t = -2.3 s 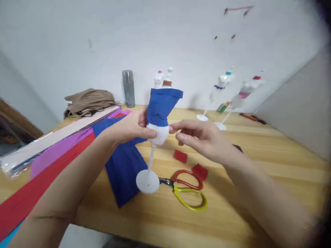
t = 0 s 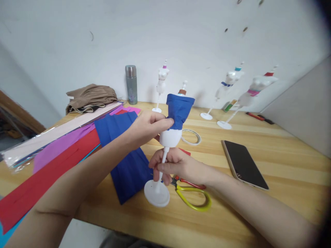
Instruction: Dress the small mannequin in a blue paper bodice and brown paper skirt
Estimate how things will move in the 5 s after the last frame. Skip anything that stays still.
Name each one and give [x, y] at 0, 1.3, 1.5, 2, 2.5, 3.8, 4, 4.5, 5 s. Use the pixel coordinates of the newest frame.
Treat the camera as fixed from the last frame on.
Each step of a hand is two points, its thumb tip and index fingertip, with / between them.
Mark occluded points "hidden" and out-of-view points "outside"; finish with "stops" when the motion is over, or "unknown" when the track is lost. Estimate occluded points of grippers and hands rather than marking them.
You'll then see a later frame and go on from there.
small white mannequin with blue paper bodice: [173, 129] [180, 124] [181, 124] [180, 127] [181, 127] [159, 114] [156, 112] [149, 110] [145, 112]
scissors with red and yellow handles: [180, 185] [180, 185] [180, 185] [180, 185] [180, 185] [180, 185] [180, 185] [179, 185] [170, 178]
left hand: [178, 124]/[165, 135] [179, 119]/[177, 122] [185, 124]/[178, 122] [189, 128]/[169, 128] [187, 123]/[178, 127] [164, 125]/[162, 110] [155, 121]/[155, 106] [149, 119]/[147, 107] [151, 124]/[145, 109]
right hand: [153, 171]/[152, 170] [177, 126]/[180, 119] [185, 121]/[190, 119] [179, 123]/[190, 126] [183, 122]/[191, 125] [171, 157]/[177, 157] [187, 175]/[193, 171] [190, 184]/[185, 186] [183, 177]/[172, 175]

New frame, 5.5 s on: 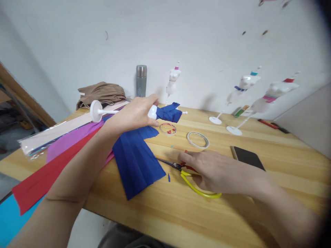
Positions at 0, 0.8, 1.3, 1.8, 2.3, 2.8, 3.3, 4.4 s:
small white mannequin with blue paper bodice: [158, 113] [162, 111] [163, 116] [163, 117] [162, 120] [164, 123] [159, 141] [159, 147]
scissors with red and yellow handles: [186, 170] [211, 141] [222, 131] [220, 129] [215, 133] [214, 134] [218, 141] [195, 154]
left hand: [158, 123]/[157, 109] [161, 119]/[160, 107] [162, 125]/[164, 112] [166, 127]/[163, 113] [174, 118]/[161, 114] [172, 121]/[168, 113] [168, 139]/[155, 141] [161, 142]/[162, 144]
right hand: [195, 173]/[185, 171] [213, 146]/[195, 131] [226, 132]/[212, 125] [223, 133]/[207, 124] [215, 132]/[201, 125] [214, 134]/[200, 126] [223, 142]/[205, 136] [197, 157]/[181, 147]

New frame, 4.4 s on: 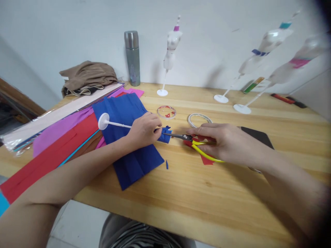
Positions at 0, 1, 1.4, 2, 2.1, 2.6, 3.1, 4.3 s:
small white mannequin with blue paper bodice: [155, 133] [155, 133] [156, 133] [155, 134] [155, 134] [156, 133] [153, 132] [156, 120]
scissors with red and yellow handles: [195, 140] [193, 139] [193, 139] [194, 137] [195, 137] [194, 136] [197, 130] [214, 126]
left hand: [157, 127]/[158, 130] [156, 126]/[159, 128] [155, 130]/[161, 132] [156, 132]/[162, 135] [156, 131]/[161, 135] [157, 133]/[158, 136] [148, 138]/[153, 125] [145, 128]/[156, 107]
right hand: [198, 141]/[180, 132] [195, 141]/[180, 132] [196, 141]/[180, 132] [196, 139]/[183, 131] [196, 139]/[184, 131] [194, 138]/[182, 129] [198, 135]/[189, 128] [212, 129]/[201, 115]

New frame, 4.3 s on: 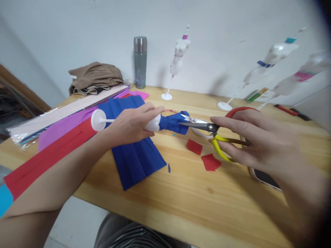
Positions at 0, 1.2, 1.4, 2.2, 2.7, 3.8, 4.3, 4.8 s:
small white mannequin with blue paper bodice: [161, 123] [161, 142] [160, 141] [160, 136] [161, 134] [161, 138] [161, 138] [163, 141]
scissors with red and yellow handles: [220, 132] [209, 149] [205, 150] [206, 146] [205, 145] [205, 145] [204, 146] [202, 146]
left hand: [149, 129]/[162, 110] [152, 140]/[166, 136] [151, 140]/[165, 135] [150, 138]/[163, 129] [151, 135]/[164, 126] [152, 139]/[164, 129] [151, 139]/[165, 131] [152, 141]/[167, 134]
right hand: [217, 135]/[207, 121] [211, 149]/[197, 143] [207, 152]/[194, 145] [209, 147]/[195, 140] [208, 145]/[194, 139] [204, 145]/[191, 140] [206, 147]/[193, 142] [203, 147]/[190, 140]

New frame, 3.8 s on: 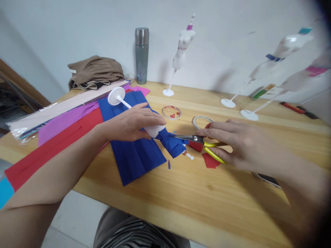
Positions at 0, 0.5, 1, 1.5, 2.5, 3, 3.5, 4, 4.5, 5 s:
small white mannequin with blue paper bodice: [161, 134] [162, 134] [163, 137] [163, 138] [166, 140] [166, 140] [166, 141] [166, 143] stops
left hand: [152, 135]/[165, 125] [151, 135]/[166, 127] [152, 137]/[168, 130] [153, 138]/[168, 132] [156, 138]/[172, 132] [156, 140]/[172, 133] [156, 139]/[172, 134] [157, 142]/[172, 137] stops

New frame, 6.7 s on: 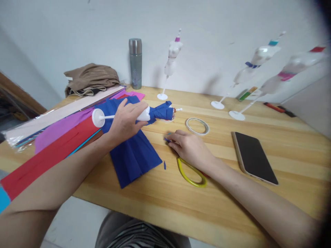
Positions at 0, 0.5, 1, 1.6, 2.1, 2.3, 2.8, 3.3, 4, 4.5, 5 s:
small white mannequin with blue paper bodice: [151, 114] [152, 117] [152, 116] [153, 119] [157, 98] [176, 82] [178, 90] [180, 93] [191, 91] [189, 92] [190, 93]
small blue paper offcut: [167, 140] [168, 129] [170, 137] [184, 143] [200, 149] [207, 152] stops
left hand: [146, 122]/[149, 108] [146, 123]/[150, 110] [145, 123]/[149, 111] [146, 125]/[150, 113] [158, 109]/[159, 97] [168, 83]/[178, 94] [171, 89]/[186, 93] [173, 91]/[180, 99] [167, 93]/[167, 98] [142, 68]/[140, 87] [124, 110]/[121, 106]
right hand: [171, 142]/[167, 140] [172, 133]/[171, 137] [172, 137]/[170, 138] [210, 118]/[212, 125] [214, 125]/[212, 130] [214, 122]/[207, 123] [203, 105]/[198, 101] [180, 94]/[175, 94] [188, 94]/[186, 92] [180, 104]/[185, 97] [179, 100]/[182, 95]

